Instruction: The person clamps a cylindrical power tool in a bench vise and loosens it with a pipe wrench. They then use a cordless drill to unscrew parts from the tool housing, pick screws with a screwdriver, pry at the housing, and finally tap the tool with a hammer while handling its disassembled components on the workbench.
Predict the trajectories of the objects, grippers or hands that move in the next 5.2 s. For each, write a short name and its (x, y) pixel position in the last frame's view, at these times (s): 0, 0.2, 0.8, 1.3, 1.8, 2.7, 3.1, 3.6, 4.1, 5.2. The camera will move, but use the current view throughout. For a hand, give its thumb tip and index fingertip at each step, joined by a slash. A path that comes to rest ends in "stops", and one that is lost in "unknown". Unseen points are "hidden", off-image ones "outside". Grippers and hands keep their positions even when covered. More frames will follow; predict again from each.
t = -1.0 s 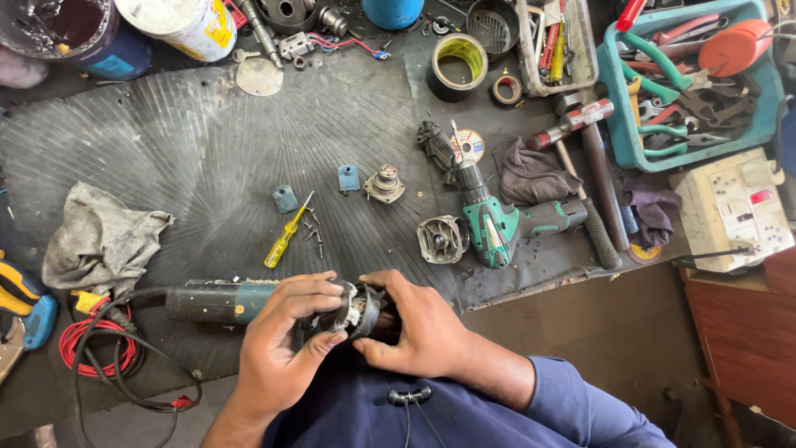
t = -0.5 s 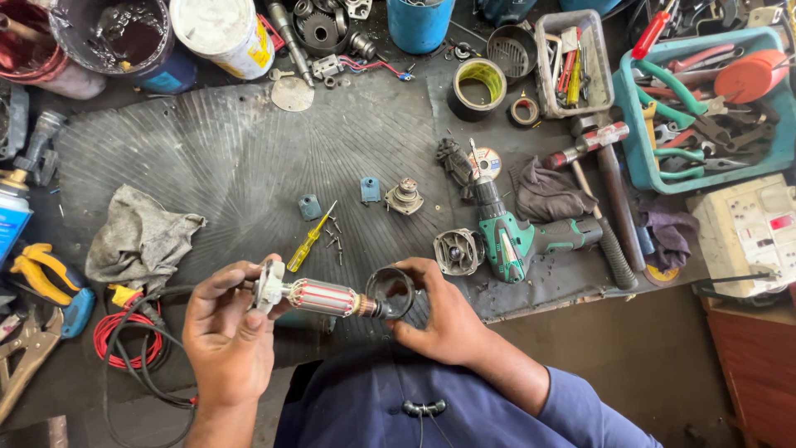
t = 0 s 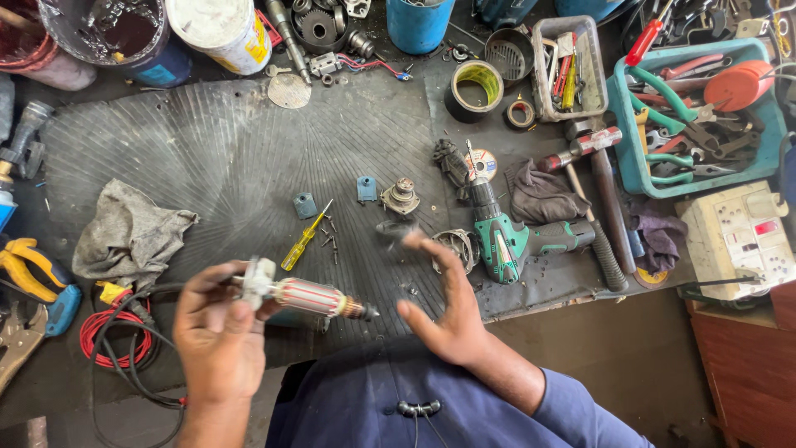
blue-grey angle grinder housing with cord: (289, 319) (289, 319) (214, 322) (188, 425) outside (304, 334) (407, 356) (469, 349) (489, 360) (431, 346)
motor armature with white fan: (305, 296) (369, 311) (373, 259) (383, 256) stops
black plastic baffle ring: (398, 233) (420, 244) stops
red-headed hammer with dark handle: (604, 182) (604, 182) (604, 182) (604, 182) (604, 182) (604, 182) (604, 182) (604, 182) (598, 178) (275, 341)
left hand: (260, 305)/(240, 265) (338, 342)/(309, 260) (283, 317)/(284, 284) (179, 442)/(175, 349) outside/(100, 409) (226, 431)/(271, 345) (298, 446)/(366, 364) (471, 242)/(475, 222) (651, 234)/(630, 213) (288, 382)/(297, 361)
right hand: (401, 306)/(421, 237) (374, 336)/(367, 291) (374, 312)/(382, 270) (277, 429)/(297, 354) outside (388, 280)/(361, 257) (496, 331)/(449, 275) (533, 323)/(490, 306) (546, 339)/(519, 327) (475, 298)/(431, 289)

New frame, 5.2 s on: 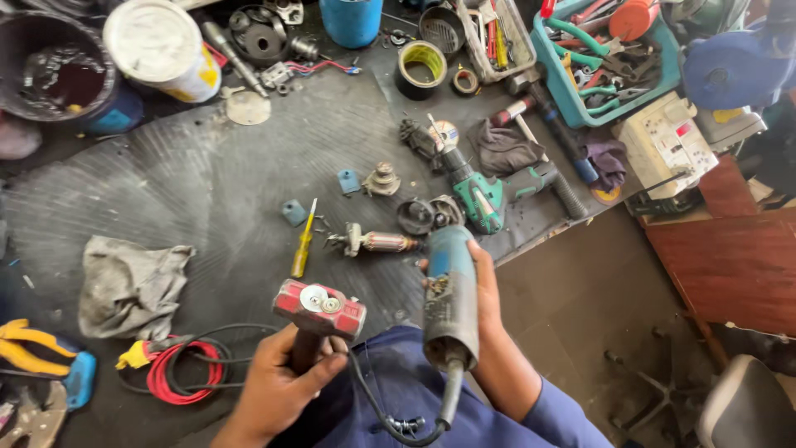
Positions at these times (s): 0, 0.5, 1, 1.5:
blue-grey angle grinder housing with cord: (450, 296) (304, 336) (232, 355) (305, 296)
red-headed hammer with dark handle: (311, 333) (234, 338) (73, 398) (172, 337)
left hand: (339, 360)/(339, 342) (246, 410)/(248, 336) (163, 401)/(183, 360) (218, 359)/(238, 326)
right hand: (476, 244)/(434, 251) (346, 282)/(318, 276) (295, 296)/(291, 286) (375, 242)/(334, 208)

